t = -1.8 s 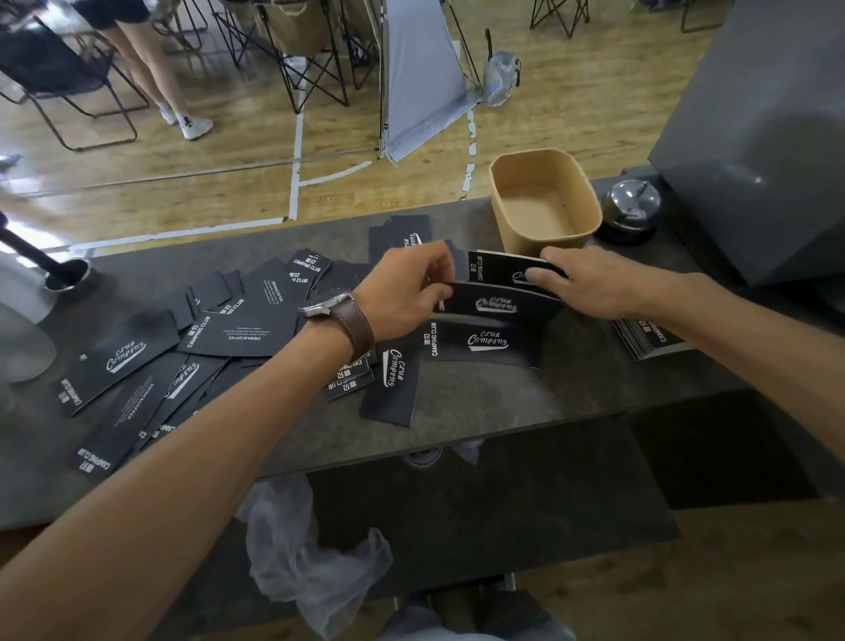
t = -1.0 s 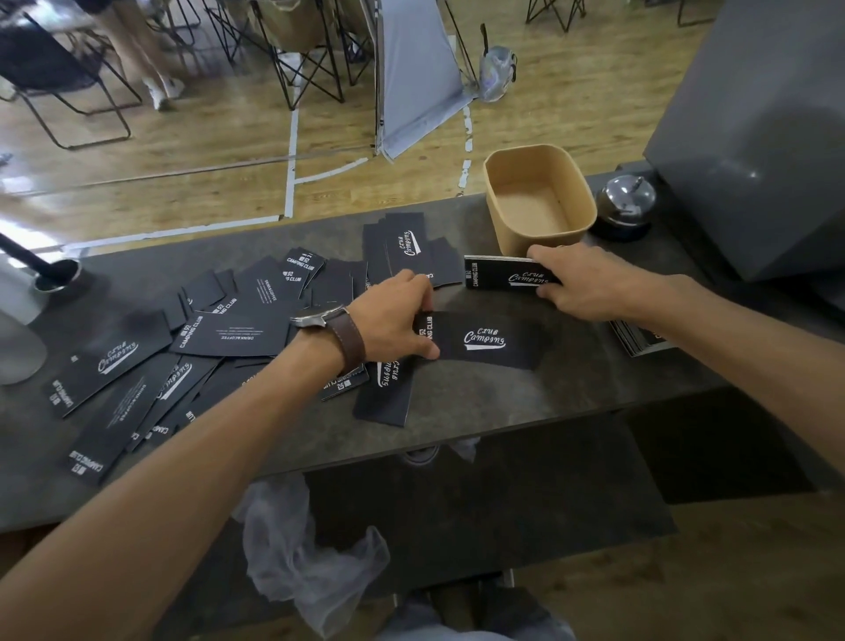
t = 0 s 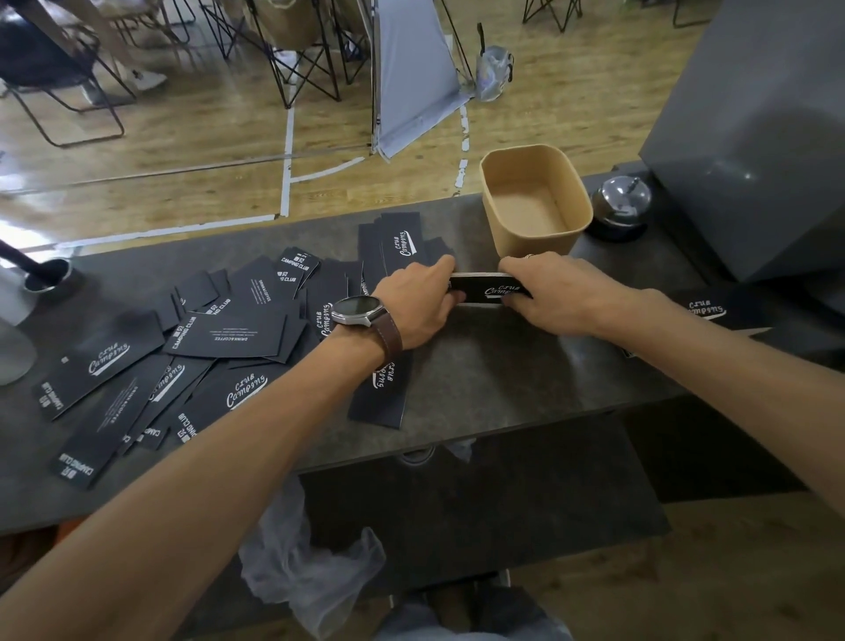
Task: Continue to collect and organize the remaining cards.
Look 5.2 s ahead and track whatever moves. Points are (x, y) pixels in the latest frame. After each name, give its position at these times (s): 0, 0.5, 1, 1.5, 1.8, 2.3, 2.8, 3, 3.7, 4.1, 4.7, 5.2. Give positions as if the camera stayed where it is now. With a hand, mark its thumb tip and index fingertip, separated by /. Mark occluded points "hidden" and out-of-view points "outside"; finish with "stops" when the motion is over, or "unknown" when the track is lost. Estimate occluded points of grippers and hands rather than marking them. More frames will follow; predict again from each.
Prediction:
black printed card: (382, 378) (382, 378) (437, 369) (459, 287) (475, 291) hidden hidden hidden hidden hidden hidden hidden
black printed card: (401, 243) (401, 243) (401, 243) (401, 243) (401, 243) (401, 243) (408, 211) (429, 256) hidden hidden hidden hidden
black printed card: hidden hidden hidden hidden hidden hidden hidden (412, 226) (412, 226) (411, 233) (391, 240) (413, 223)
left hand: (460, 288)/(442, 280) (366, 387)/(360, 390) (438, 348)/(416, 308) (409, 288)/(400, 286) (437, 291)/(429, 268) (403, 265)/(375, 280) (398, 247)/(381, 249) (373, 242)/(376, 238) (403, 256)/(368, 267) (395, 261)/(377, 271) (411, 263)/(358, 283) (370, 232)/(369, 229)
right hand: (500, 295)/(507, 291) (491, 295)/(506, 290) (493, 295)/(507, 288) (474, 279)/(510, 294) (493, 303)/(507, 289) (498, 296)/(507, 285) stops

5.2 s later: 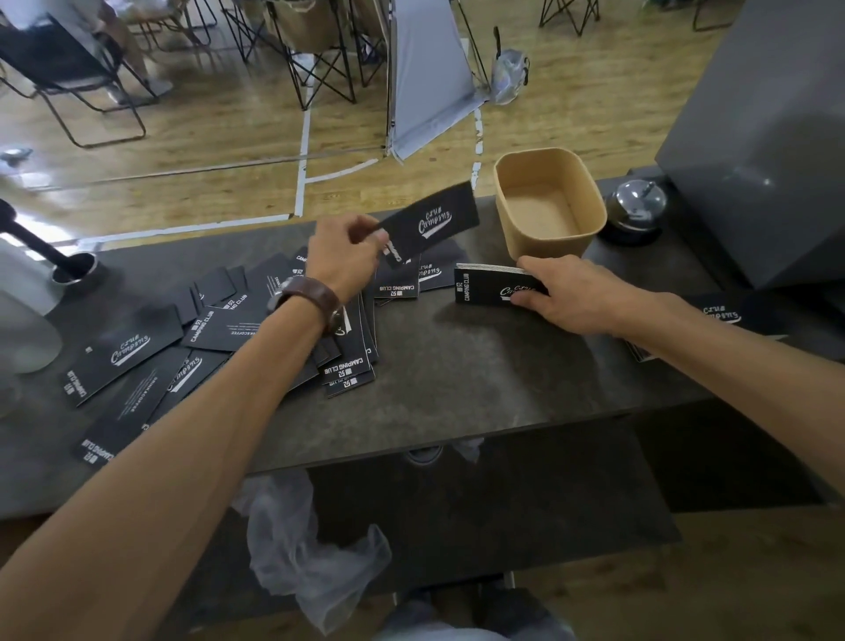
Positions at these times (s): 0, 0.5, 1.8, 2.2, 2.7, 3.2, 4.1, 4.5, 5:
black printed card: (428, 222) (468, 277) hidden hidden hidden hidden hidden hidden hidden
black printed card: (399, 275) (399, 275) (428, 215) (477, 296) hidden hidden hidden hidden hidden
black printed card: hidden hidden hidden (397, 247) (397, 247) (399, 248) (478, 292) hidden hidden
left hand: (384, 232)/(384, 229) (405, 271)/(403, 276) (395, 227)/(394, 224) (438, 285)/(428, 286) (478, 293)/(462, 272) (417, 272)/(368, 261) (439, 286)/(434, 279) (493, 296)/(484, 262) (411, 279)/(389, 261)
right hand: (508, 296)/(524, 290) (524, 274)/(535, 296) (505, 297)/(524, 293) (507, 319)/(521, 301) (504, 306)/(519, 297) (507, 300)/(526, 290) (516, 314)/(527, 293) (503, 301)/(521, 291) (506, 295)/(527, 290)

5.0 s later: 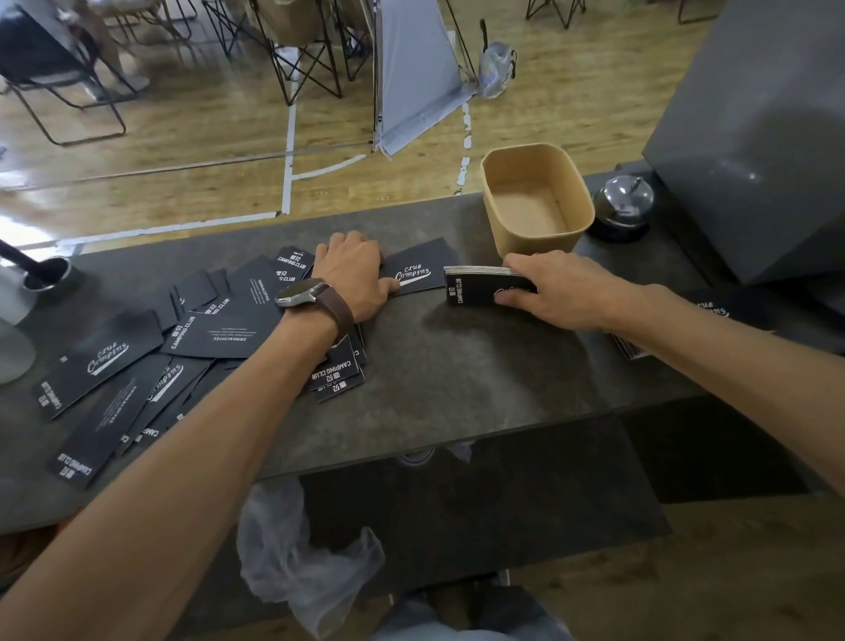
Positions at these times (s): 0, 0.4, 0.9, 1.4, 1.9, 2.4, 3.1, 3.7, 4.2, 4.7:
first bunch of black cards: (491, 287) (492, 287) (495, 289) (497, 286) (491, 289) (485, 292) (630, 278) (721, 308) (700, 312) (696, 310)
black printed card: (412, 270) (413, 268) (443, 276) (496, 290) hidden hidden hidden hidden hidden hidden
left hand: (399, 279)/(376, 261) (415, 293)/(382, 262) (406, 272)/(423, 266) (477, 297)/(474, 250) (459, 290)/(436, 278) (459, 292)/(440, 283) (594, 309)/(576, 235) (687, 343)/(663, 305) (656, 351)/(654, 315) (656, 347)/(651, 312)
right hand: (495, 295)/(516, 290) (494, 295)/(518, 289) (495, 297)/(513, 288) (497, 307)/(506, 287) (494, 305)/(513, 289) (490, 311)/(501, 290) (666, 321)/(667, 275) (755, 338)/(757, 307) (728, 349)/(735, 312) (721, 350)/(728, 309)

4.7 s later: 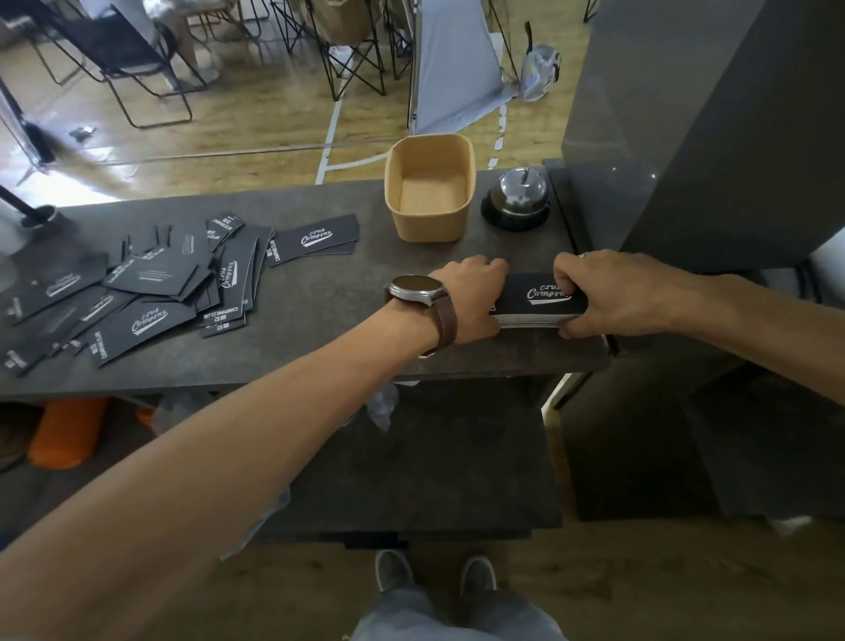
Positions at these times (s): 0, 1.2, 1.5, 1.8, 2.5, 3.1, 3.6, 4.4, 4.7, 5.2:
second bunch of black cards: hidden (151, 276) (162, 271) (233, 249) (308, 273) (306, 277) (299, 300) (302, 293) stops
black printed card: (143, 326) (143, 326) (143, 326) (141, 327) (138, 328) (126, 328) (296, 304) hidden hidden hidden
black printed card: hidden hidden hidden hidden hidden hidden (140, 308) (159, 312) (148, 333) (274, 290)
left hand: (501, 324)/(496, 289) (130, 287)/(130, 266) (133, 262)/(145, 257) (202, 238)/(205, 242) (139, 345)/(115, 309) (125, 334)/(106, 317) (275, 291)/(268, 287) (165, 330)/(150, 296) (150, 351)/(147, 317) (281, 288)/(258, 263)
right hand: (557, 333)/(566, 294) (150, 291)/(161, 266) (167, 277)/(179, 258) (246, 255)/(255, 251) (321, 286)/(330, 279) (316, 288)/(326, 282) (320, 321)/(309, 310) (322, 305)/(325, 296) (322, 306)/(324, 296) (312, 303)/(324, 295)

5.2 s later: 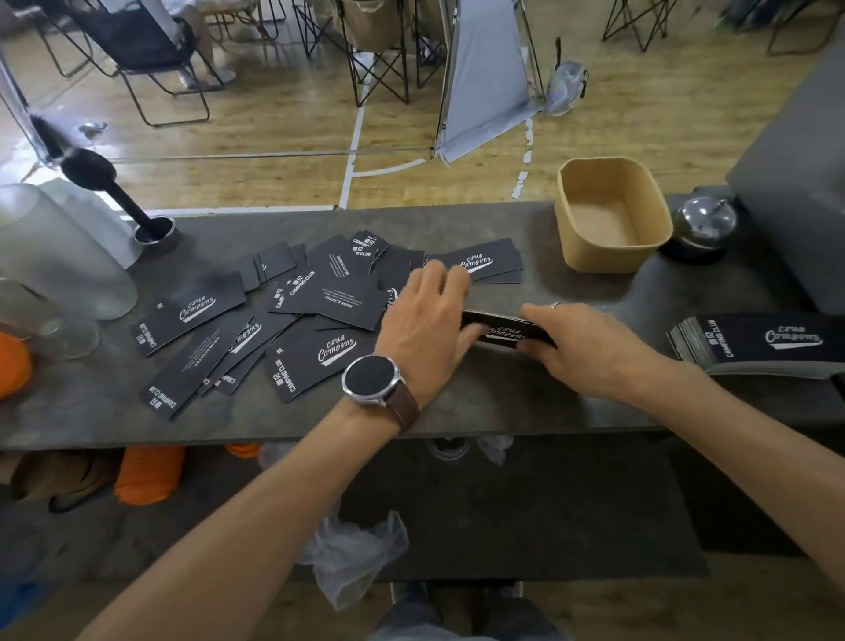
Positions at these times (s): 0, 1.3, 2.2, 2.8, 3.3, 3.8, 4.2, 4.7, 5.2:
second bunch of black cards: (506, 330) (551, 307) (547, 309) (552, 301) (544, 311) (524, 313) (516, 314) (510, 333) (518, 346)
black printed card: (473, 262) (516, 284) hidden hidden hidden hidden hidden hidden hidden
black printed card: hidden hidden (473, 266) (511, 280) (541, 310) hidden hidden hidden hidden
left hand: (479, 326)/(460, 298) (477, 264)/(495, 262) (454, 281)/(432, 251) (474, 260)/(490, 259) (527, 322)/(522, 304) (505, 315)/(498, 304) (426, 325)/(419, 314) (380, 361)/(364, 357) (434, 398)/(413, 367)
right hand: (515, 344)/(526, 334) (563, 326)/(579, 278) (562, 318)/(571, 306) (563, 322)/(580, 265) (551, 321)/(563, 311) (525, 326)/(541, 313) (525, 327)/(540, 316) (525, 341)/(535, 327) (528, 355)/(546, 341)

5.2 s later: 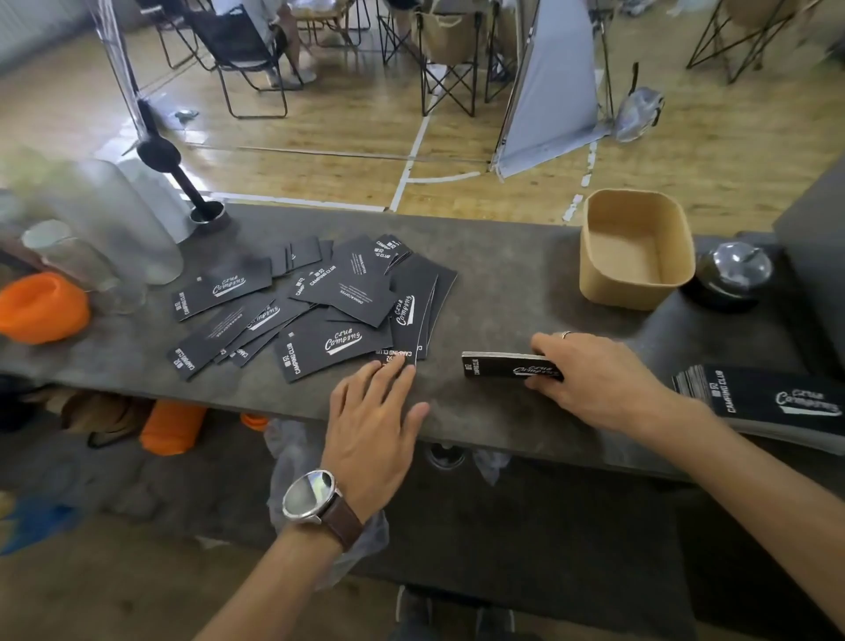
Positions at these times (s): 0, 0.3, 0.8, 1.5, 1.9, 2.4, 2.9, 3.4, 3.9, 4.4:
black printed card: (407, 309) (421, 305) (425, 320) (467, 347) (510, 360) hidden hidden hidden hidden hidden
black printed card: hidden hidden (397, 291) (397, 291) (397, 291) (395, 295) (452, 322) (490, 332) hidden hidden
black printed card: hidden hidden hidden hidden hidden hidden (417, 279) (417, 279) (401, 310) (407, 311)
left hand: (421, 402)/(408, 370) (402, 355)/(386, 337) (402, 349)/(379, 305) (417, 347)/(436, 342) (483, 371)/(496, 346) (394, 330)/(351, 322) (409, 325)/(419, 323) (468, 336)/(494, 334) (397, 332)/(367, 318) (379, 338)/(367, 302)
right hand: (520, 376)/(539, 365) (521, 377)/(540, 366) (521, 376)/(544, 366) (526, 375)/(529, 311) (524, 376)/(541, 367) (518, 368)/(538, 359) (521, 368)/(538, 328) (519, 368)/(537, 358) (514, 363)/(533, 352) (514, 361)/(532, 350)

